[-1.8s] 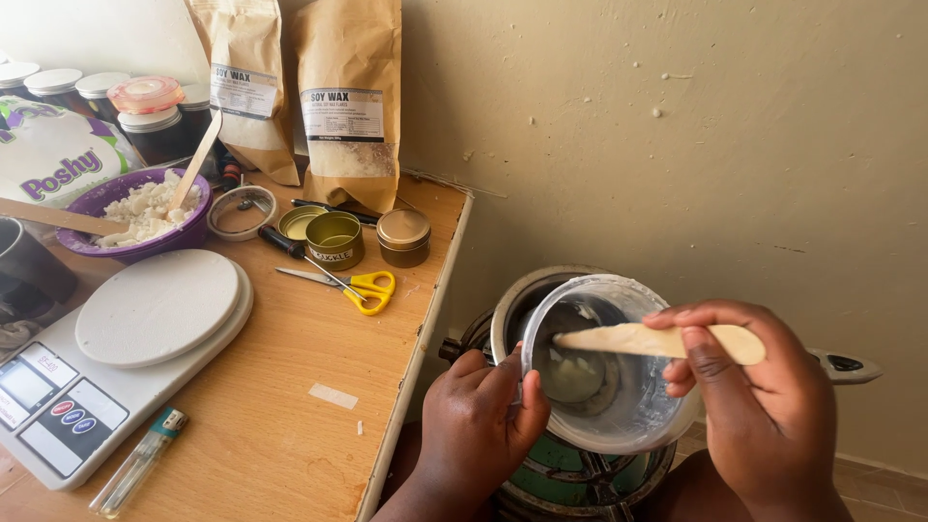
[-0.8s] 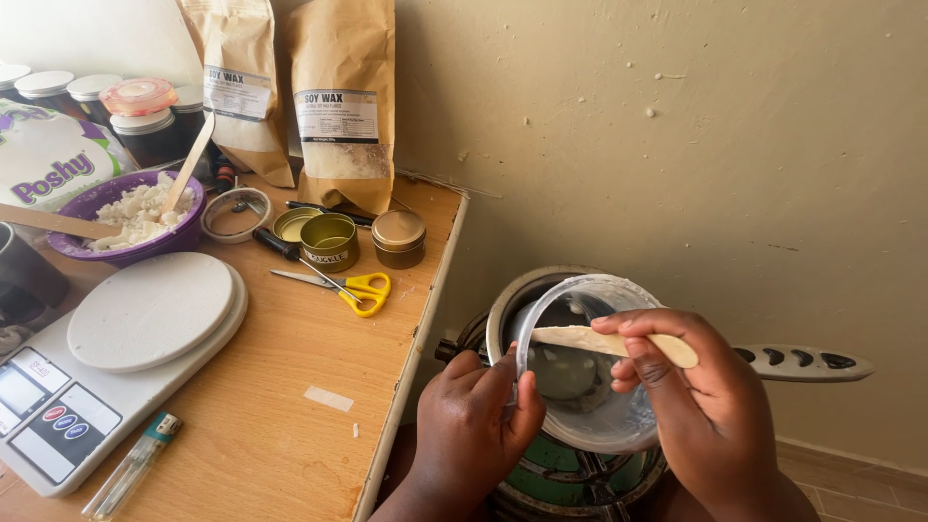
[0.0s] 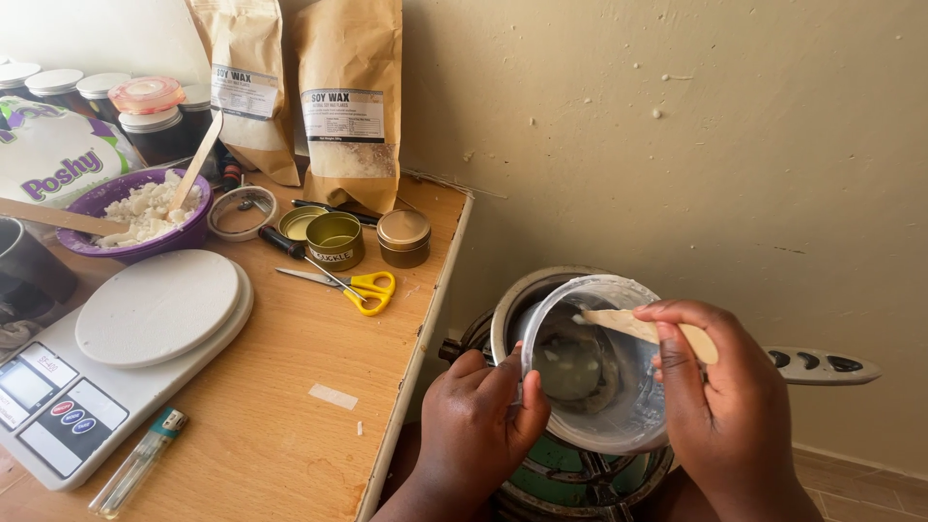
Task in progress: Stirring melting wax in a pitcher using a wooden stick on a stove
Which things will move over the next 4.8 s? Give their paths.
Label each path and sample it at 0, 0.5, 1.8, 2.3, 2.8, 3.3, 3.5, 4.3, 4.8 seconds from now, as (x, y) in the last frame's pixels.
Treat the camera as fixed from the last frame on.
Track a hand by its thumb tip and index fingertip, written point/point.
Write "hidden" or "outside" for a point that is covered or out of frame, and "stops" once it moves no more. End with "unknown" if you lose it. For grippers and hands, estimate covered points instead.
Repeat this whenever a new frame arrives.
wooden stirring stick: (648, 329) (603, 356) (654, 328) (620, 359) (649, 335) (629, 320) (627, 342) (677, 272) (598, 243)
left hand: (533, 376)/(530, 359) (535, 376)/(529, 357) (533, 375)/(529, 360) (533, 374)/(527, 356) (533, 376)/(528, 361) (532, 373)/(527, 363) (523, 365)/(513, 390) (517, 366)/(499, 403) (522, 367)/(502, 406)
right hand: (671, 330)/(652, 319) (623, 349)/(611, 341) (679, 336)/(662, 321) (650, 342)/(635, 338) (681, 336)/(673, 328) (659, 344)/(643, 329) (651, 364)/(640, 338) (708, 248)/(703, 246) (615, 214)/(610, 224)

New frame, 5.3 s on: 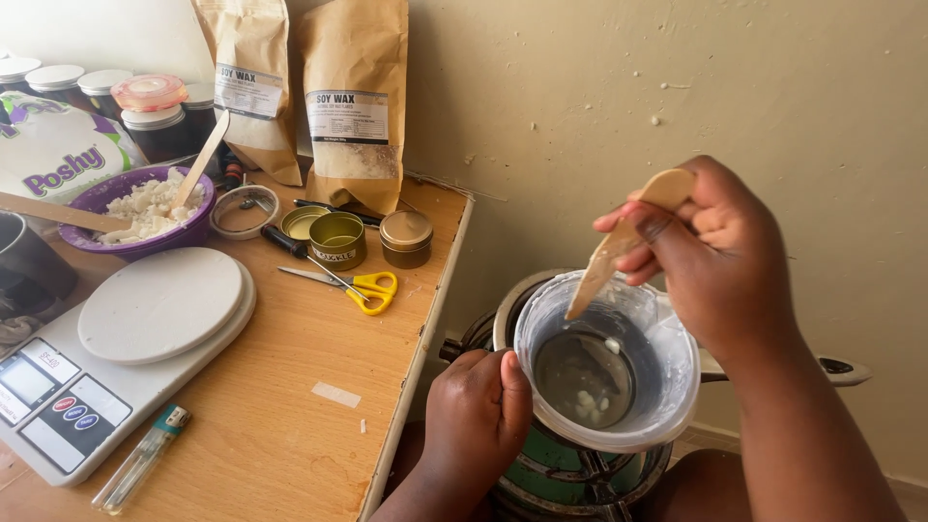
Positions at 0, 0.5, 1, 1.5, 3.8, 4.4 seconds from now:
wooden stirring stick: (624, 238) (542, 298) (632, 239) (562, 311) hidden (780, 313)
right hand: (629, 204)/(634, 217) (541, 299)/(538, 307) (639, 202)/(632, 202) (577, 306)/(555, 307) unknown

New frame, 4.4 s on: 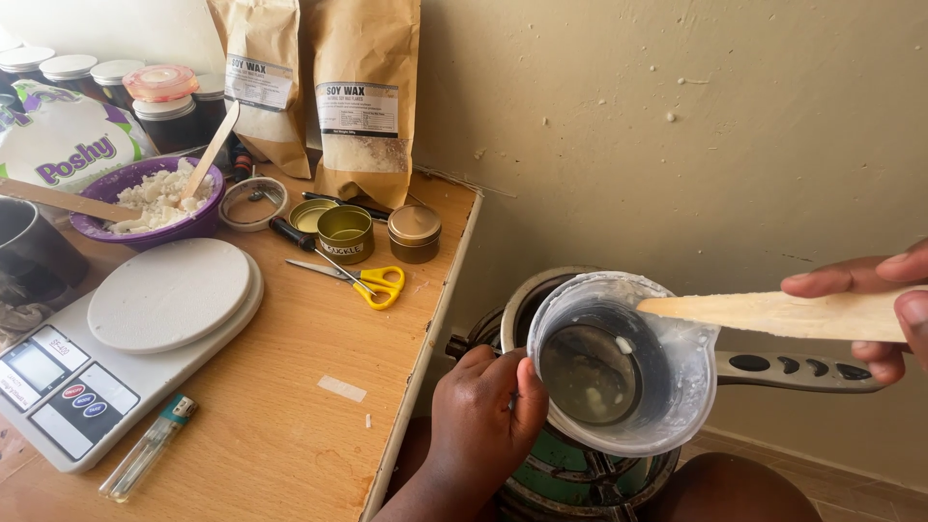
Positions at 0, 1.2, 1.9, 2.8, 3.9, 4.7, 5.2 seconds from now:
clear plastic pitcher: (621, 364) (616, 368) (624, 370) (596, 348) (600, 362) (607, 366) (606, 368)
wooden stirring stick: (798, 315) (657, 343) (700, 340) (633, 365) (627, 378) (639, 370) (643, 370)
left hand: (529, 365)/(515, 403) (541, 374)/(531, 397) (546, 380)/(543, 386) (529, 369)/(515, 391) (537, 371)/(535, 341) stops
right hand: (924, 294)/(879, 276) (664, 339)/(654, 334) (717, 305)/(699, 317) (623, 356)/(627, 346) (645, 363)/(630, 350) (669, 346)/(651, 338) (663, 354)/(641, 351)

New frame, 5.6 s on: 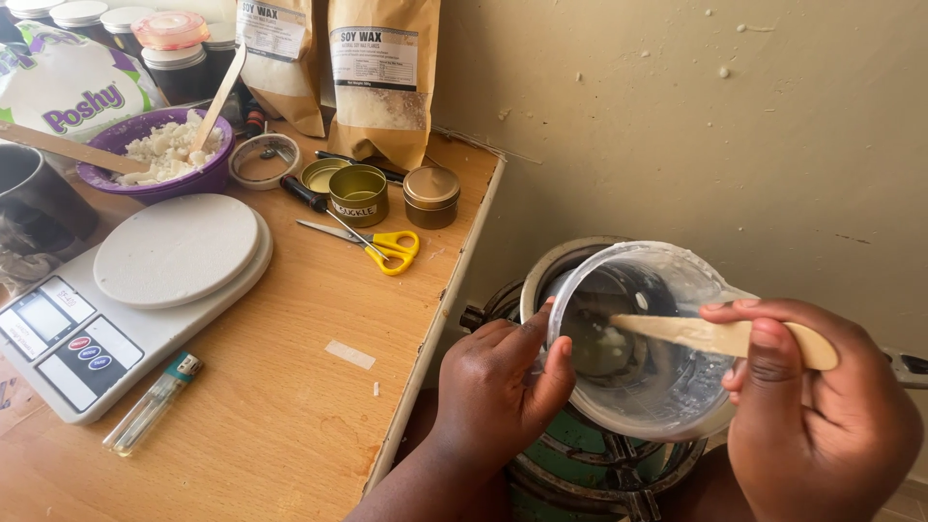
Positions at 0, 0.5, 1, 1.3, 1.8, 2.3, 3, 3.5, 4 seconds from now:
wooden stirring stick: (722, 336) (753, 333) (729, 323) (746, 339) (705, 343) (722, 340) (750, 336) (761, 345) (751, 338)
right hand: (779, 313)/(747, 312) (822, 320)/(778, 321) (778, 332)/(744, 333) (799, 332)/(772, 331) (762, 304)/(740, 304) (790, 308)/(760, 310) (805, 329)/(778, 329) (818, 341)/(785, 332) (804, 327)/(784, 331)

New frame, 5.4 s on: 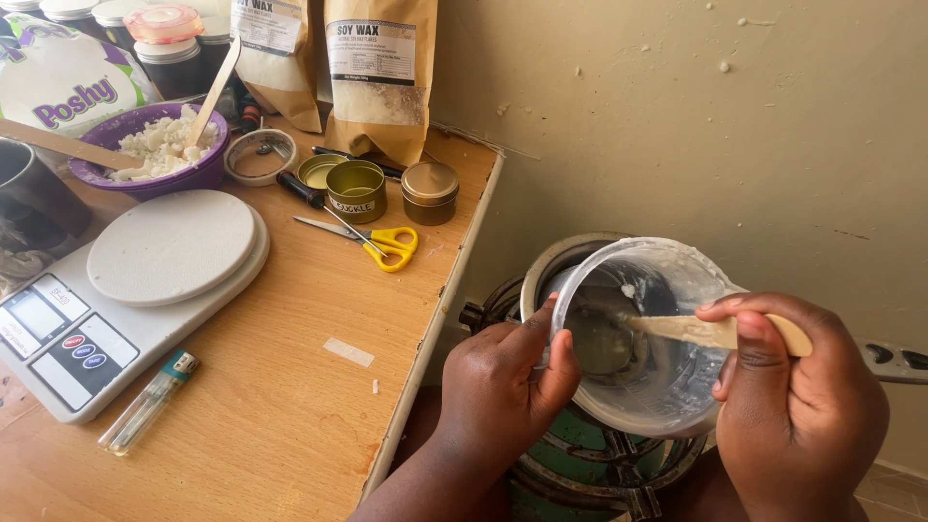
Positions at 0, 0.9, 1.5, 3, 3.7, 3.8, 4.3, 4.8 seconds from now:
clear plastic pitcher: (644, 338) (645, 337) (643, 337) (645, 337) (653, 290) (644, 286) (628, 298) (625, 302)
wooden stirring stick: (716, 332) (730, 323) (710, 336) (733, 328) (734, 304) (720, 299) (676, 306) (676, 311)
left hand: (564, 340)/(558, 301) (564, 337)/(558, 301) (563, 339)/(557, 302) (564, 341)/(557, 302) (568, 345)/(557, 287) (564, 339)/(553, 284) (553, 327)/(545, 282) (547, 322)/(542, 279)
right hand: (761, 307)/(736, 312) (785, 315)/(768, 313) (758, 306)/(729, 312) (788, 328)/(766, 323) (769, 296)/(740, 270) (756, 297)/(729, 266) (719, 299)/(698, 267) (719, 301)/(694, 288)

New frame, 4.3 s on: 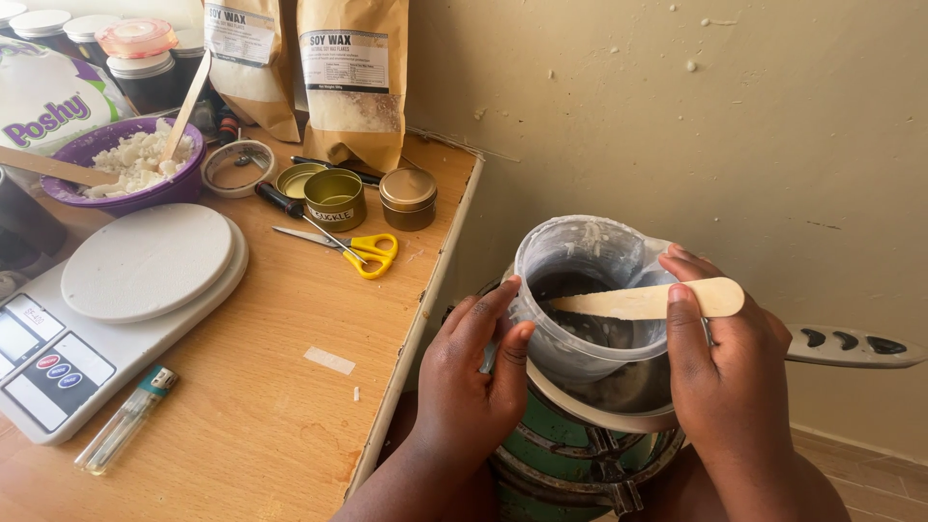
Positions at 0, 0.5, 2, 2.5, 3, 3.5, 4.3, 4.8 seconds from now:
clear plastic pitcher: (597, 296) (595, 300) (593, 303) (592, 303) (598, 305) (633, 296) (637, 297) (619, 295)
wooden stirring stick: (645, 302) (646, 307) (645, 307) (648, 308) (651, 311) (701, 317) (712, 327) (686, 318)
left hand: (524, 327)/(516, 284) (518, 323)/(513, 281) (518, 318)/(513, 279) (518, 318)/(513, 278) (518, 322)/(514, 278) (535, 353)/(525, 292) (558, 376)/(529, 307) (540, 345)/(531, 299)
right hand: (684, 293)/(665, 263) (685, 296)/(662, 283) (684, 294)/(661, 290) (683, 297)/(662, 291) (689, 299)/(668, 293) (753, 319)/(731, 290) (761, 335)/(726, 298) (731, 313)/(700, 292)

